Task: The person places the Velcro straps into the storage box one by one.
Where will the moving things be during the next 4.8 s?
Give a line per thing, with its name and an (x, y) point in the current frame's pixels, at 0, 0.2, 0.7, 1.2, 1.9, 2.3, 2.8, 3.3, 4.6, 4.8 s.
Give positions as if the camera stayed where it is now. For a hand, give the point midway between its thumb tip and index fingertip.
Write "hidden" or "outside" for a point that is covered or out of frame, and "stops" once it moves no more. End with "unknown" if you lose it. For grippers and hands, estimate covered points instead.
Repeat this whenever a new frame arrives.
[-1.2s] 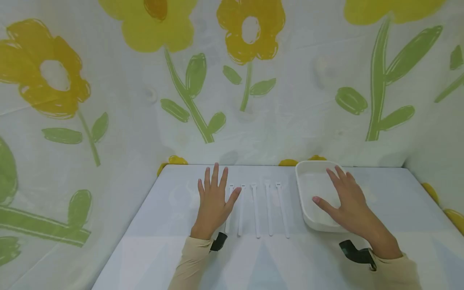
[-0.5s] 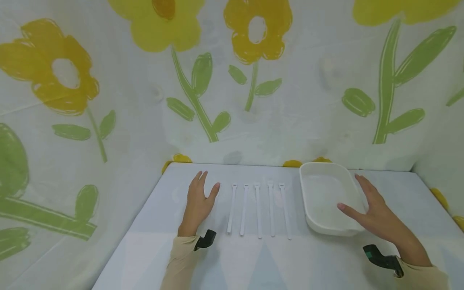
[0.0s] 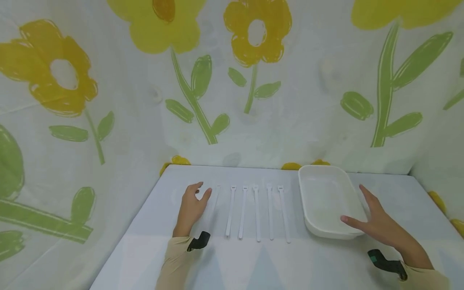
left hand: (204, 188) (204, 189) (204, 193) (205, 201) (209, 209) (210, 211) (210, 212) (211, 212) (210, 209) (211, 208)
right hand: (353, 200) (352, 203) (351, 207) (348, 208) (342, 208) stops

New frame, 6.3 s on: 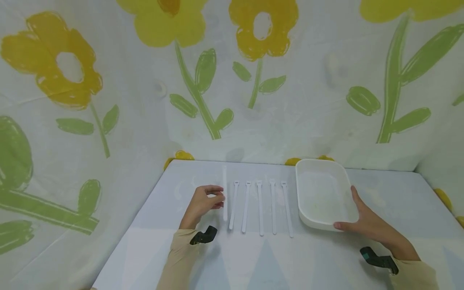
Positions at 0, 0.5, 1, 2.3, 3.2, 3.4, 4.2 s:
white Velcro strap: (225, 193) (233, 189) (244, 185) (279, 181) (303, 178) (308, 179) (321, 185)
left hand: (222, 195) (230, 191) (241, 186) (277, 182) (302, 180) (307, 180) (321, 188)

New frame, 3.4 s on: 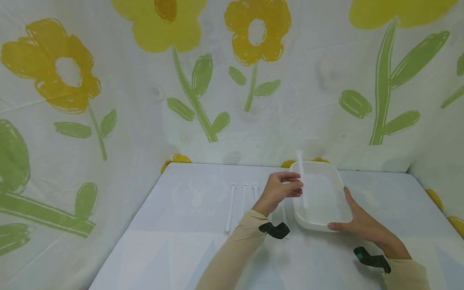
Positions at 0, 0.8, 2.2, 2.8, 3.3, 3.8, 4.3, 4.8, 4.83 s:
white Velcro strap: (302, 180) (316, 186) (326, 194) (328, 197) stops
left hand: (302, 182) (316, 190) (325, 196) (327, 200) (327, 200) (327, 200) (327, 197) (321, 191) (320, 190)

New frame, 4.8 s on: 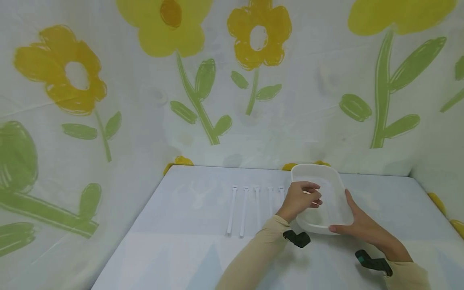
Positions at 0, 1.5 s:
left hand: (321, 193) (239, 173)

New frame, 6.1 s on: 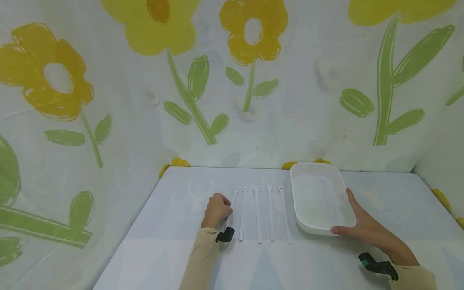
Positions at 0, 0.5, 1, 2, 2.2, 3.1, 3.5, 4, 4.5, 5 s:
white Velcro strap: (231, 210) (231, 209) (229, 207) (233, 201) (234, 199) (242, 191) (246, 190) (255, 186) (267, 179) (272, 178)
left hand: (228, 209) (227, 209) (226, 205) (230, 196) (231, 193) (240, 186) (243, 186) (252, 181) (264, 175) (269, 173)

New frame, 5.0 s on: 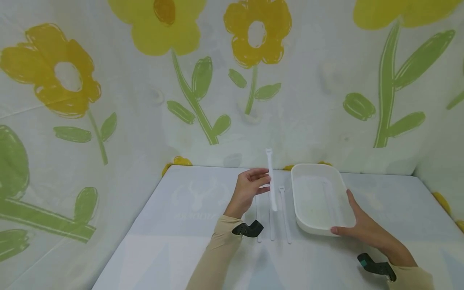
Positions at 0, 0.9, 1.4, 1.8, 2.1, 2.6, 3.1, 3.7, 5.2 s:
white Velcro strap: (272, 180) (285, 181) (291, 182) (295, 182) (300, 182) (306, 183) (310, 187) (313, 191) (322, 196)
left hand: (269, 175) (283, 176) (289, 177) (293, 177) (298, 178) (304, 180) (307, 183) (311, 187) (320, 193)

